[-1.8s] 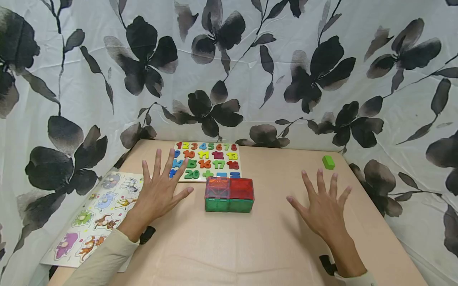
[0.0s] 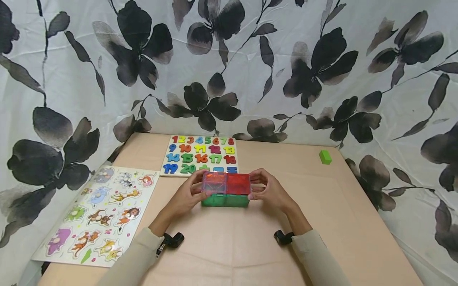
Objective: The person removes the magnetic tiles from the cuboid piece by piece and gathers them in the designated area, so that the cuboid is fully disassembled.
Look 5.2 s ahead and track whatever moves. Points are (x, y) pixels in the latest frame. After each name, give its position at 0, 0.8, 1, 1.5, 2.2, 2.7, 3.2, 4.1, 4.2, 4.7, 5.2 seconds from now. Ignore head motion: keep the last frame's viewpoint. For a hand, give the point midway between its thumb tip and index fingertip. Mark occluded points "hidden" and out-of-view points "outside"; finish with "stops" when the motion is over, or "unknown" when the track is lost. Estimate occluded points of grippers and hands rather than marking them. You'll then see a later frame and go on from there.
pink square magnetic tile: hidden (251, 190) (253, 189) (259, 187) (260, 165) stops
red square magnetic tile: (238, 184) (238, 184) (238, 184) (238, 184) (238, 184) (238, 184) (238, 184) (247, 173) (252, 169) (276, 162) (282, 164)
right hand: (246, 186) (251, 189) (254, 190) (263, 180) (267, 160) (265, 164) (246, 185) (254, 176) (259, 173) (283, 165) (290, 165)

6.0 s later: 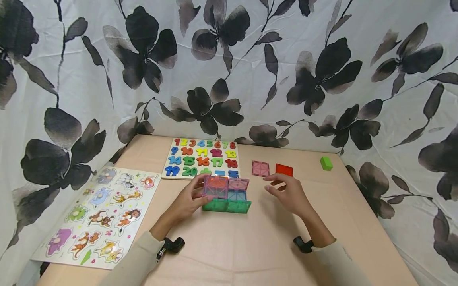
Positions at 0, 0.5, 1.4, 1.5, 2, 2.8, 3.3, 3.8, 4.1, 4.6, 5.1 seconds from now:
green square magnetic tile: (239, 207) (238, 206) (258, 196) (264, 191) (294, 177) (308, 176) stops
right hand: (264, 185) (237, 213) (262, 196) (270, 192) (302, 177) (315, 174) (285, 177) (244, 185) (233, 187) (240, 184) (252, 183)

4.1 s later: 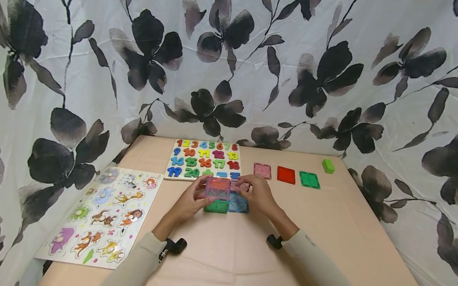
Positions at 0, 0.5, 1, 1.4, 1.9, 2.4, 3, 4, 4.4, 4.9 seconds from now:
pink square magnetic tile: (239, 187) (239, 186) (249, 183) (260, 182) (265, 181) (266, 183) (268, 191) stops
blue square magnetic tile: (238, 203) (238, 203) (238, 203) (238, 203) (238, 203) (238, 203) (238, 203) (240, 202) (242, 204) (265, 196)
right hand: (235, 188) (242, 186) (253, 185) (265, 184) (273, 180) (274, 181) (276, 187) (239, 208) (242, 209) (265, 201)

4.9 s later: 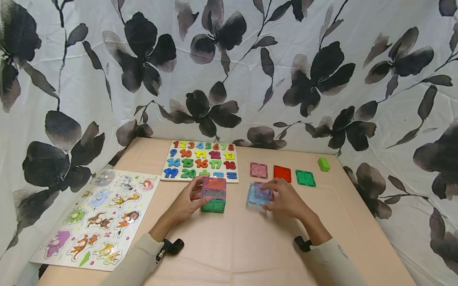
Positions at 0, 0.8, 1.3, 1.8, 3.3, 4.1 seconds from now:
blue square magnetic tile: (260, 195) (284, 197) stops
light purple square magnetic tile: (214, 188) (214, 188) (214, 188) (214, 188) (214, 186) (256, 177)
right hand: (260, 201) (286, 201) (274, 195) (231, 194) (218, 185) (261, 179)

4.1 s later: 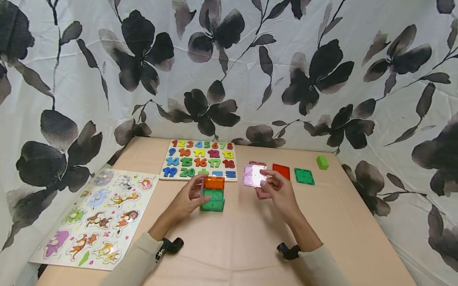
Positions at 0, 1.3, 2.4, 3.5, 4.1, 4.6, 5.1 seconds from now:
light purple square magnetic tile: (255, 176) (310, 199) stops
green square magnetic tile: (212, 206) (212, 206) (212, 206) (235, 201) (253, 205) stops
right hand: (260, 178) (319, 200) (227, 204) (236, 202) (253, 203) (254, 205) (256, 201)

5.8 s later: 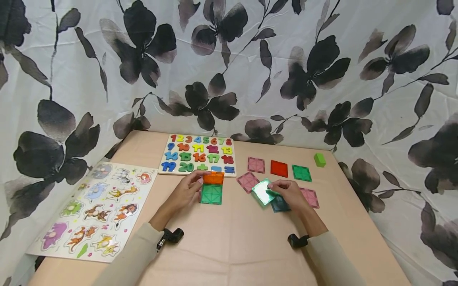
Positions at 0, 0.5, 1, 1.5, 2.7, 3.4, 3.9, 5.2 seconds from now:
green square magnetic tile: (265, 192) (257, 207) (256, 219) stops
orange square magnetic tile: (213, 179) (213, 179) (213, 179) (213, 179) (220, 174) (265, 186) (290, 213) (289, 219)
left hand: (205, 178) (205, 177) (205, 177) (205, 177) (204, 179) (204, 179) (205, 179) (196, 183)
right hand: (269, 188) (263, 206) (276, 215) (266, 203) (226, 175) (273, 191) (297, 216) (218, 200)

